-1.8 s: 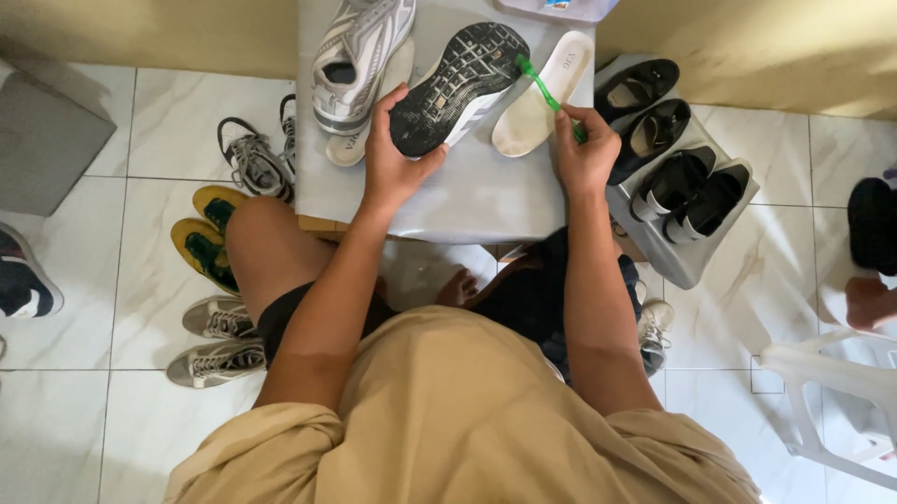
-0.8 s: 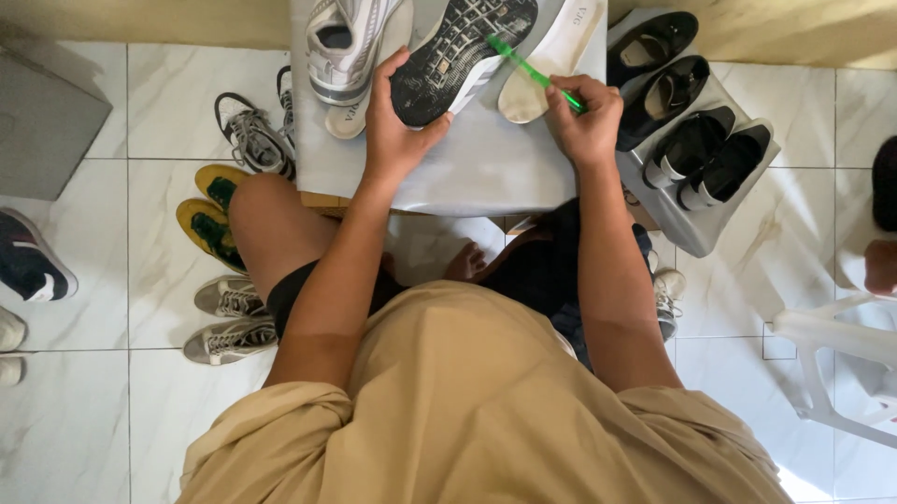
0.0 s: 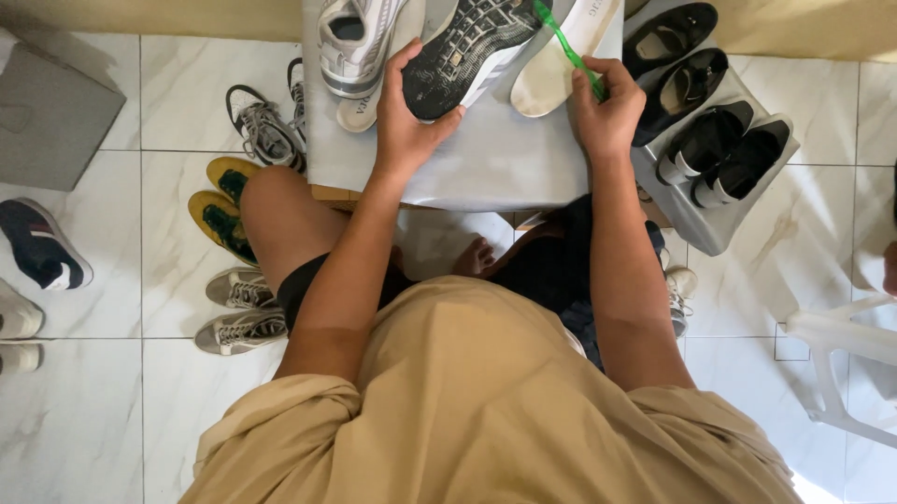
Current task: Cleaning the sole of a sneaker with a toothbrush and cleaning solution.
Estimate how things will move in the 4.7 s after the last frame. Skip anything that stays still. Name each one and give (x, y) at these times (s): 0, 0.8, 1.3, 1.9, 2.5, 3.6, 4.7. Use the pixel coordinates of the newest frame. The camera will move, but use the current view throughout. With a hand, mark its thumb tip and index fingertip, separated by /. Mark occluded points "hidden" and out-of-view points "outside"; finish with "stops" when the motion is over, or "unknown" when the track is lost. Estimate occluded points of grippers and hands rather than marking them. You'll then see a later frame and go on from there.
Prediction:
green toothbrush: (569, 50) (541, 69) (555, 55) (537, 71) stops
right hand: (578, 77)/(586, 66) (555, 93)/(560, 79) (569, 78)/(573, 68) (552, 96)/(555, 78) (544, 101)/(548, 86) (550, 96)/(552, 81) (552, 94)/(555, 81)

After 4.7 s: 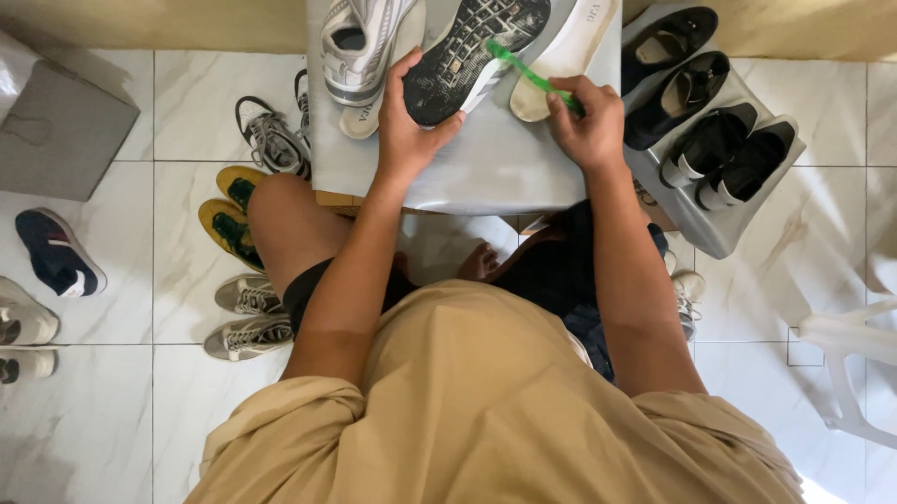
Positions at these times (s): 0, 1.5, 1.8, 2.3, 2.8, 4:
green toothbrush: (534, 78) (538, 76) (546, 67) (537, 76) (564, 59) (524, 80)
right hand: (552, 98)/(555, 85) (555, 101)/(556, 86) (563, 93)/(564, 82) (553, 100)/(555, 85) (574, 83)/(576, 71) (541, 106)/(544, 90)

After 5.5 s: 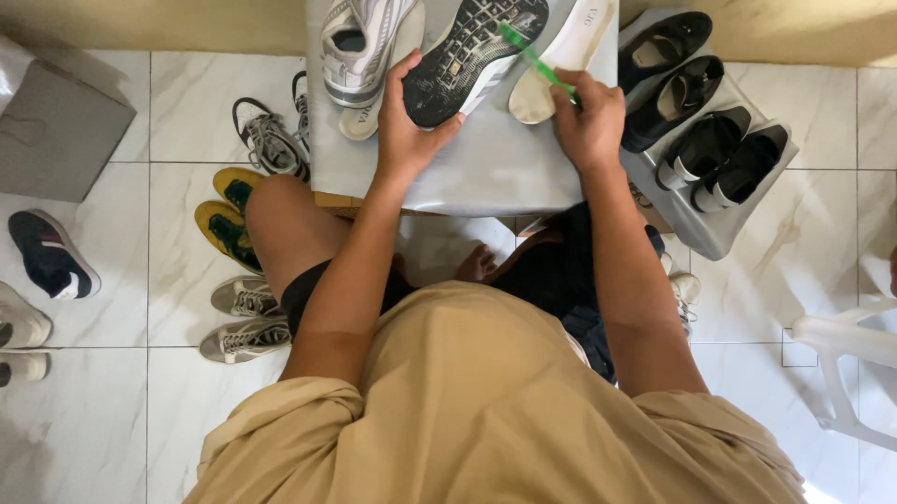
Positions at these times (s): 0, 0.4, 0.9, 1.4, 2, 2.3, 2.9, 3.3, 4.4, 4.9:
green toothbrush: (541, 67) (559, 59) (521, 83) (554, 62) (542, 69) (528, 79) (514, 93) (513, 90) (535, 73) (542, 71)
right hand: (558, 92)/(559, 78) (570, 85)/(571, 70) (541, 109)/(542, 92) (565, 91)/(569, 76) (561, 95)/(561, 83) (547, 105)/(550, 89) (540, 111)/(541, 95) (534, 115)/(535, 100) (554, 99)/(556, 84) (555, 101)/(558, 82)

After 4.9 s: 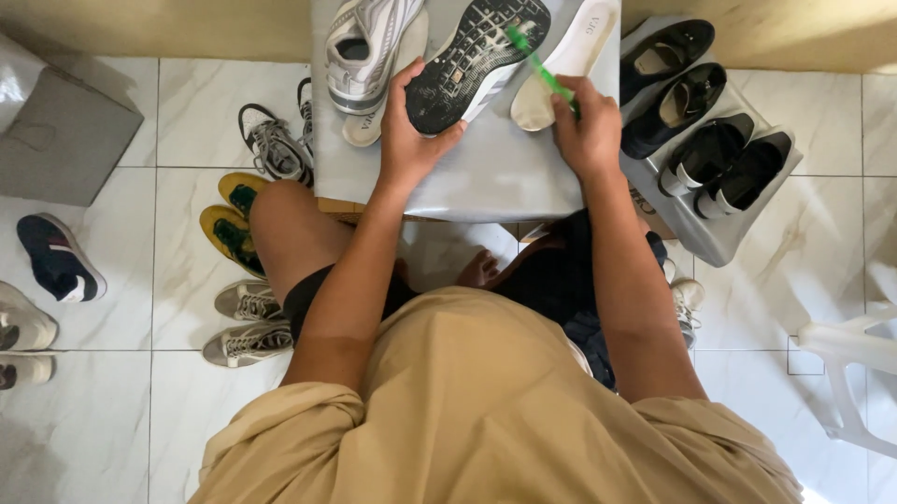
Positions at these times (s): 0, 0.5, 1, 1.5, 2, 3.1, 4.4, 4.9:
green toothbrush: (544, 73) (518, 86) (542, 69) (525, 84) (517, 89) (531, 76) (552, 59) (512, 88)
left hand: (464, 125)/(421, 67) (461, 126)/(420, 68) (462, 127)/(421, 68) (461, 128)/(420, 67) (462, 127)/(420, 70) (461, 128)/(390, 56) (464, 131)/(409, 61) (462, 127)/(416, 65)
right hand: (557, 103)/(560, 84) (541, 113)/(542, 95) (562, 97)/(563, 81) (545, 112)/(543, 95) (543, 113)/(541, 95) (551, 107)/(566, 64) (567, 94)/(564, 70) (538, 116)/(531, 95)

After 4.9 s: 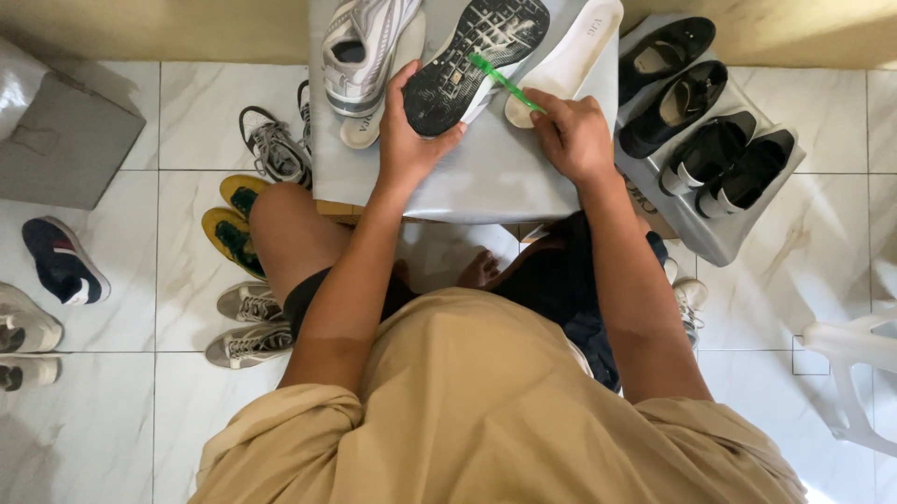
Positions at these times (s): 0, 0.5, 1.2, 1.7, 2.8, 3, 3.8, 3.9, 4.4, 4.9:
green toothbrush: (512, 88) (531, 71) (529, 75) (540, 75) (523, 85) (529, 79) (514, 94) (530, 77) (521, 87) (533, 75)
right hand: (538, 116)/(530, 95) (554, 102)/(552, 81) (549, 103)/(547, 83) (556, 102)/(554, 80) (546, 112)/(542, 92) (549, 109)/(545, 89) (534, 122)/(532, 99) (549, 105)/(548, 86) (542, 114)/(538, 92) (552, 107)/(549, 86)

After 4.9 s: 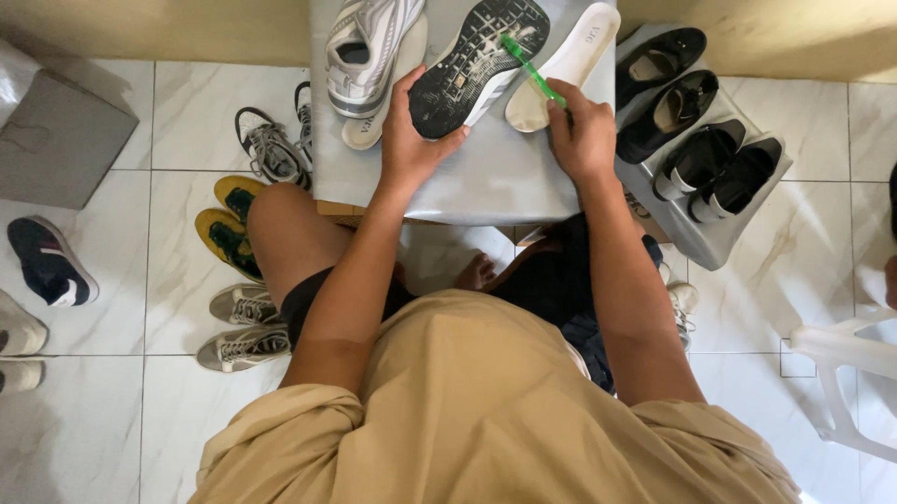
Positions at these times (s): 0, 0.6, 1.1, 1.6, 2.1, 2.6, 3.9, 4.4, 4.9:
green toothbrush: (535, 76) (526, 82) (524, 88) (524, 86) (541, 74) outside outside outside outside
white sneaker with black sole: (475, 66) (475, 66) (475, 66) (476, 67) (476, 64) (484, 53) (485, 47) (480, 50) (479, 51)
right hand: (553, 108)/(551, 86) (547, 114)/(545, 93) (545, 115)/(541, 96) (546, 113)/(544, 96) (560, 104)/(556, 83) (621, 26)/outside outside outside outside

